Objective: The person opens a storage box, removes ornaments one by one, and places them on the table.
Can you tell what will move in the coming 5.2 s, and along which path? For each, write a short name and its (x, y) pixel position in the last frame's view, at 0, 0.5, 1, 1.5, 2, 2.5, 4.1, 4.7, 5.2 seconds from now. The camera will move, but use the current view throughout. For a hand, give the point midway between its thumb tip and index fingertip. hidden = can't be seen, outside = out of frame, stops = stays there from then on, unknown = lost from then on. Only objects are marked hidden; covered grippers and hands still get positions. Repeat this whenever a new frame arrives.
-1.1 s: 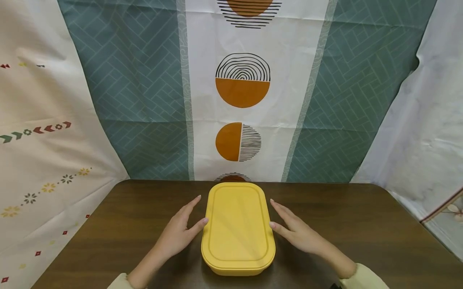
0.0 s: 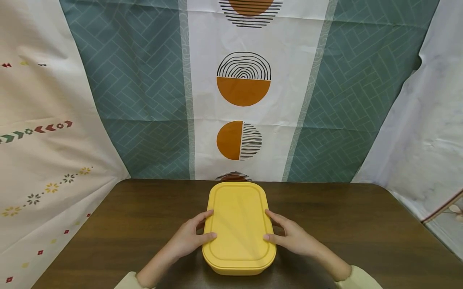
yellow plastic lid: (239, 222) (239, 220) (236, 216) (218, 215) (184, 221) (156, 229) (153, 237) stops
left hand: (213, 223) (213, 221) (207, 218) (187, 217) (155, 221) (126, 229) (125, 235) (137, 229) (175, 224)
right hand: (263, 223) (262, 221) (260, 218) (244, 212) (211, 219) (182, 228) (168, 269) (175, 249) (218, 230)

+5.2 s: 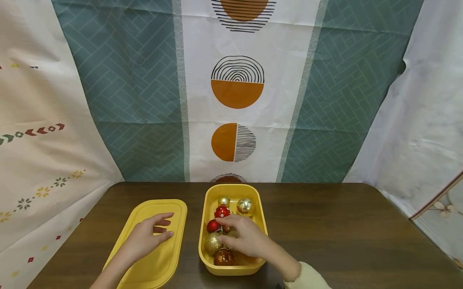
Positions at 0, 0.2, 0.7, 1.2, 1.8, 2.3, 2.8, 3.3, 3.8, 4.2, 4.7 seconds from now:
gold glitter ball ornament: (233, 238) (233, 238) (233, 238) (234, 241) (242, 226) (281, 207) (324, 201) (344, 200) (344, 204) (343, 204) (342, 219)
left hand: (171, 226) (187, 224) (206, 225) (207, 229) stops
right hand: (214, 231) (224, 233) (230, 237) (232, 240) (241, 225) (284, 208) (327, 201) (347, 200) (349, 203) (349, 202) (341, 198)

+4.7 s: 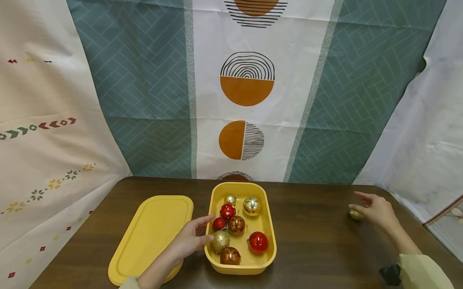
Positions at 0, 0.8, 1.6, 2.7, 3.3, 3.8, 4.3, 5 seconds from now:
shiny bronze ball ornament: (230, 256) (230, 256) (230, 256) (231, 254) (261, 227) (302, 204) (337, 198) (348, 204)
right hand: (351, 200) (277, 217) (229, 252) (229, 254) (260, 225) (304, 204) (338, 197) (349, 203)

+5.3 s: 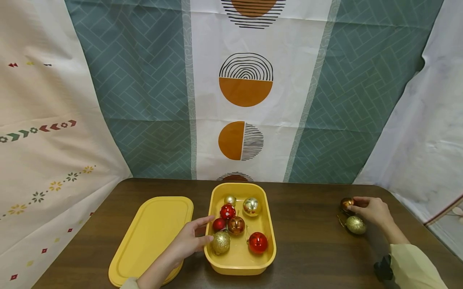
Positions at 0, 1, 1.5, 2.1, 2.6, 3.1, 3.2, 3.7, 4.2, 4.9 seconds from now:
shiny bronze ball ornament: (237, 226) (237, 226) (237, 226) (237, 226) (237, 226) (236, 225) (236, 225) (236, 225) (239, 222) (287, 202)
right hand: (350, 204) (350, 199) (327, 196) (274, 205) (241, 217) (232, 225) (232, 225) (232, 225) (237, 222) (289, 203)

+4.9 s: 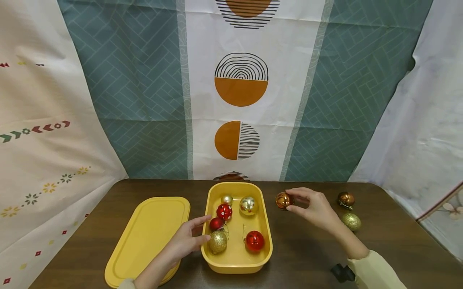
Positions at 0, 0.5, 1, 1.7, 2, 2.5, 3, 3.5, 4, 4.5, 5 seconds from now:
shiny bronze ball ornament: (283, 200) (318, 200) (325, 200) (326, 205) stops
right hand: (285, 201) (320, 200) (328, 201) (327, 204) (328, 205) (328, 204) (320, 199) (292, 206) (261, 224) (250, 235) (250, 241)

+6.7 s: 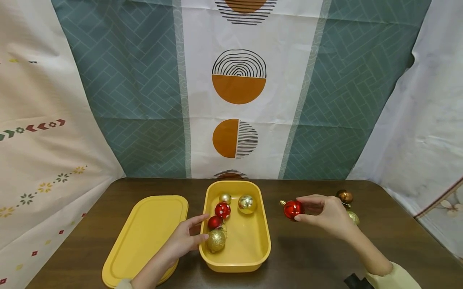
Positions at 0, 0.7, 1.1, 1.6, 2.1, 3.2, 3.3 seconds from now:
large shiny red ball ornament: (293, 210) (341, 201) (357, 204) (358, 210) (358, 213) (352, 207) (352, 207)
right hand: (294, 210) (342, 201) (358, 204) (360, 209) (360, 212) (347, 202) (341, 201)

